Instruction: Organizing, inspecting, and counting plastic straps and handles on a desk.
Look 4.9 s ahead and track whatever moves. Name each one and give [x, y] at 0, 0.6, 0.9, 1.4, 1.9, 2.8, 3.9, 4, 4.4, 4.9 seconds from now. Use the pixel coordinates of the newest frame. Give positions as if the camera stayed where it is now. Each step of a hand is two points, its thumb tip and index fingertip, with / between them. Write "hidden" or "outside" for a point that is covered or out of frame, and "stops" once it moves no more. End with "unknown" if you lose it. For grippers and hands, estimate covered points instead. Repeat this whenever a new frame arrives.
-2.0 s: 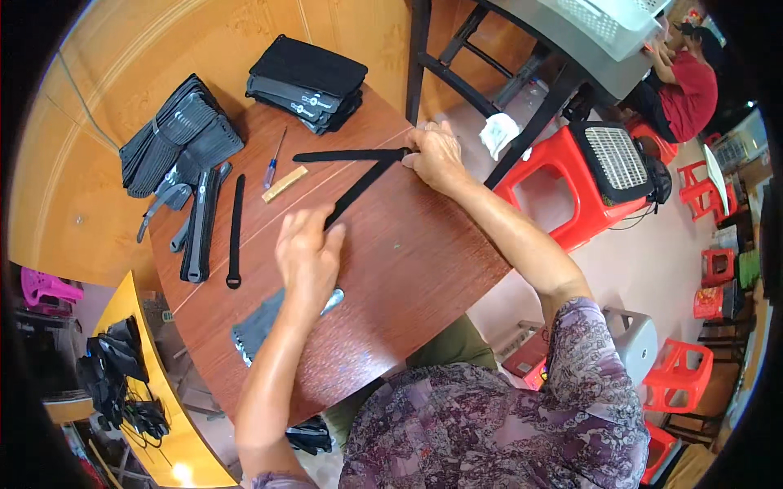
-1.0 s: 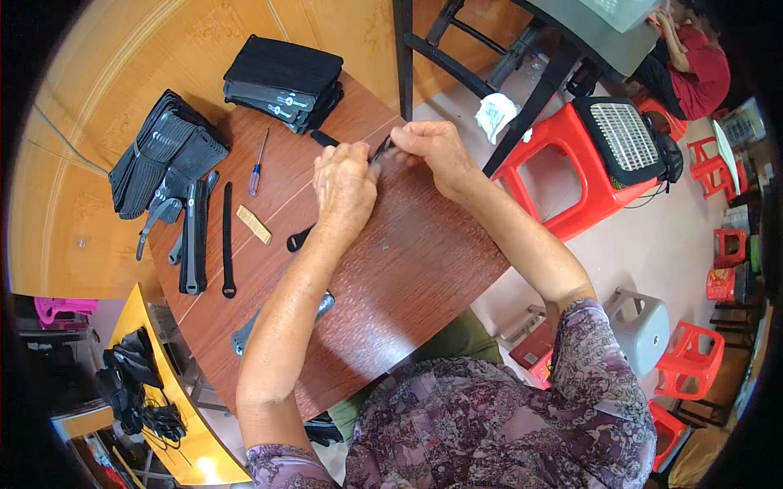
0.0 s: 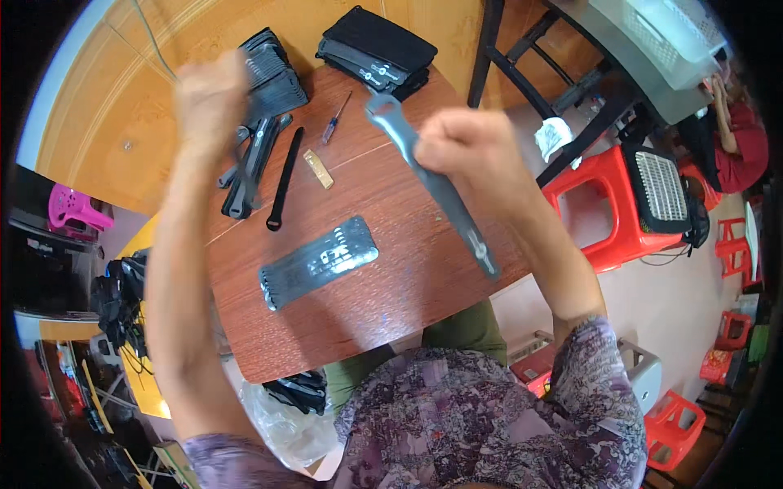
dark grey hook-and-loop cable strap: [242, 165] [234, 244] [251, 277] [284, 253] [295, 286] [310, 324] [309, 297] stops
dark grey hook-and-loop cable strap: [438, 186] [388, 168] stops
left hand: [228, 76]/[229, 78] [200, 198]/[203, 199] [206, 220]/[211, 220] [296, 295]/[301, 279] [360, 374]/[358, 363] [301, 336]/[301, 331] [279, 314]/[280, 317] stops
right hand: [417, 149]/[422, 158] [361, 141]/[375, 142] [273, 280]/[276, 263] [293, 268]/[296, 270] [367, 380]/[348, 351] [309, 331]/[316, 327] [291, 301]/[302, 299] stops

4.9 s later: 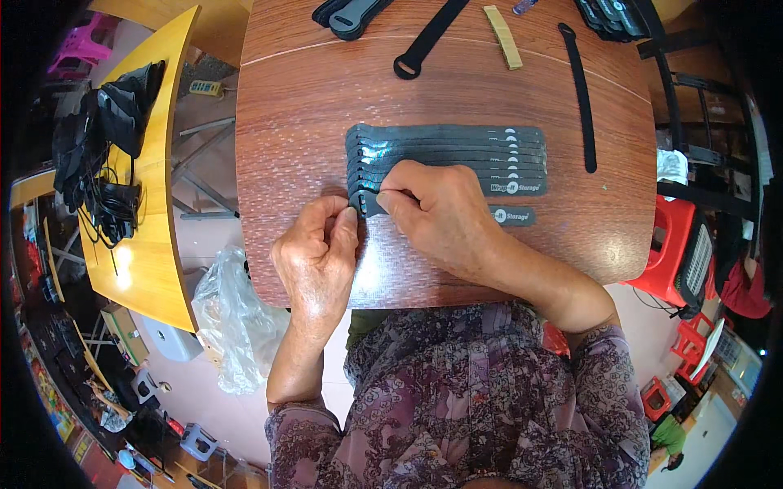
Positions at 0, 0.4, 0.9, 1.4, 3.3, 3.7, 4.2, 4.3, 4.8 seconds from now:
left hand: [348, 215]/[346, 211] [347, 218]/[345, 207] [346, 219]/[343, 208] [347, 217]/[343, 208] [328, 212]/[333, 198] [336, 215]/[343, 200] [348, 205]/[342, 200] stops

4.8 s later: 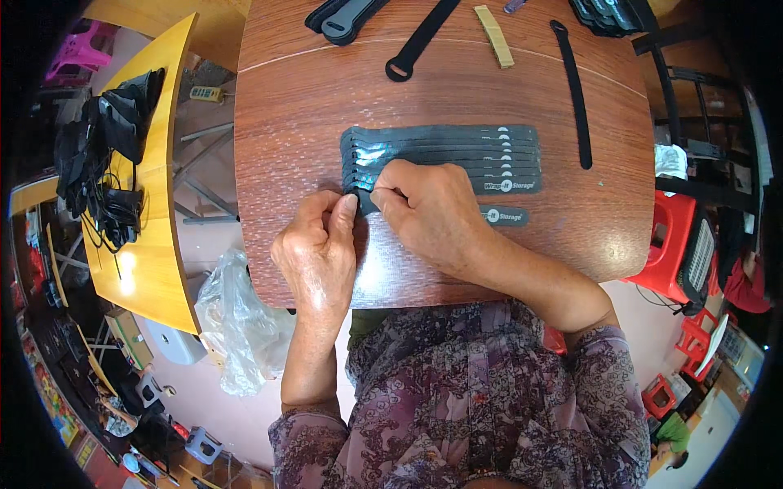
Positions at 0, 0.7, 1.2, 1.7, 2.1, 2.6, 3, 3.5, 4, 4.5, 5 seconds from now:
right hand: [383, 192]/[394, 196] [382, 194]/[395, 197] [380, 195]/[393, 198] [379, 194]/[392, 197] [378, 194]/[391, 197] [378, 192]/[392, 198] [378, 193]/[391, 198] [375, 190]/[387, 195] [508, 200]/[514, 194] [528, 194]/[533, 176] [528, 195]/[535, 174]

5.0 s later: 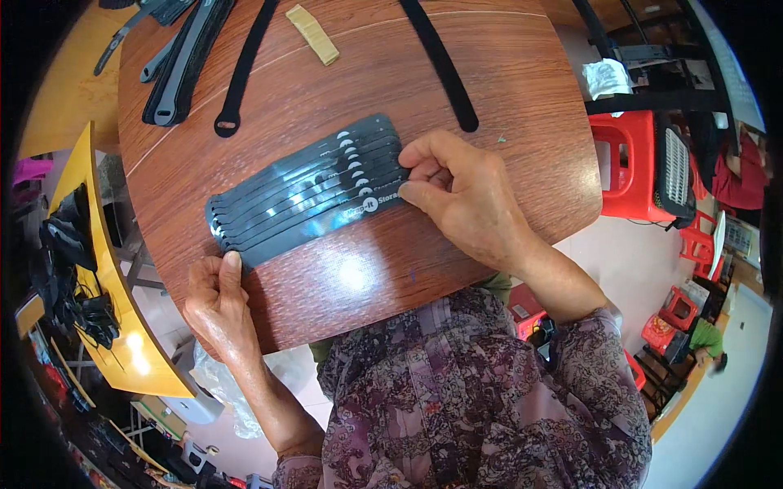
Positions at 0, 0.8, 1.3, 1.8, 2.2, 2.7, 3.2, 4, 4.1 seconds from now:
dark grey hook-and-loop cable strap: [439, 59] [439, 59] [439, 59] [439, 59] [439, 59] [439, 59] [439, 59] [428, 48] [426, 46]
left hand: [230, 253]/[232, 273] [229, 255]/[231, 274] [229, 256]/[230, 275] [228, 252]/[230, 273] [229, 254]/[231, 276] [228, 253]/[229, 272] [238, 249]/[232, 264] [215, 282]/[221, 287] [215, 289]/[218, 292]
right hand: [410, 186]/[411, 160] [418, 181]/[416, 153] [420, 180]/[419, 156] [419, 177]/[420, 155] [416, 177]/[420, 156] [420, 174]/[423, 156] [317, 293]/[272, 206] [442, 91]/[462, 66] [451, 78]/[472, 60]

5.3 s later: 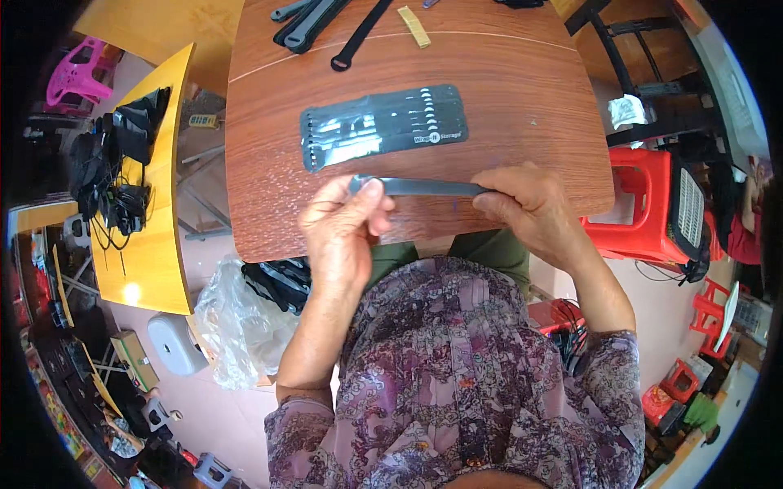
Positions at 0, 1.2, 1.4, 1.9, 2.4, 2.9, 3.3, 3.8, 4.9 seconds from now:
dark grey hook-and-loop cable strap: [431, 187] [390, 185] [385, 180] [375, 179] stops
left hand: [374, 182]/[373, 182] [313, 199]/[311, 186] [309, 193]/[305, 174] [315, 190]/[314, 189] [311, 197]/[308, 192] [309, 199]/[305, 185] [311, 196]/[306, 182] [310, 194]/[307, 180] [309, 188]/[309, 176]
right hand: [481, 206]/[477, 182] [342, 185]/[350, 190] [336, 175]/[347, 183] [329, 178]/[336, 177] [330, 175]/[336, 174] [327, 171]/[334, 174] [328, 169]/[335, 173] stops

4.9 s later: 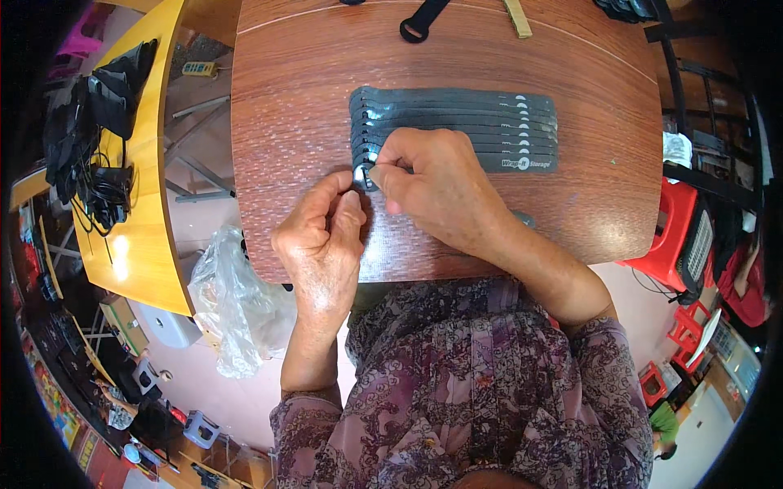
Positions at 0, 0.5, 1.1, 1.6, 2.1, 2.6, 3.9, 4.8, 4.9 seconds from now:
dark grey hook-and-loop cable strap: [443, 198] [444, 198] [442, 197] [441, 197] [441, 198] [447, 200] [466, 178] stops
left hand: [351, 194]/[350, 174] [351, 193]/[353, 174] [347, 193]/[349, 175] [342, 195]/[341, 179] [353, 169]/[341, 172] [350, 163]/[336, 174] [343, 162]/[331, 173] [345, 164]/[335, 177] [344, 164]/[335, 178]
right hand: [383, 167]/[391, 171] [382, 168]/[388, 173] [380, 166]/[388, 170] [382, 163]/[388, 169] [382, 166]/[387, 171] [372, 168]/[389, 175] [550, 177]/[561, 140] stops

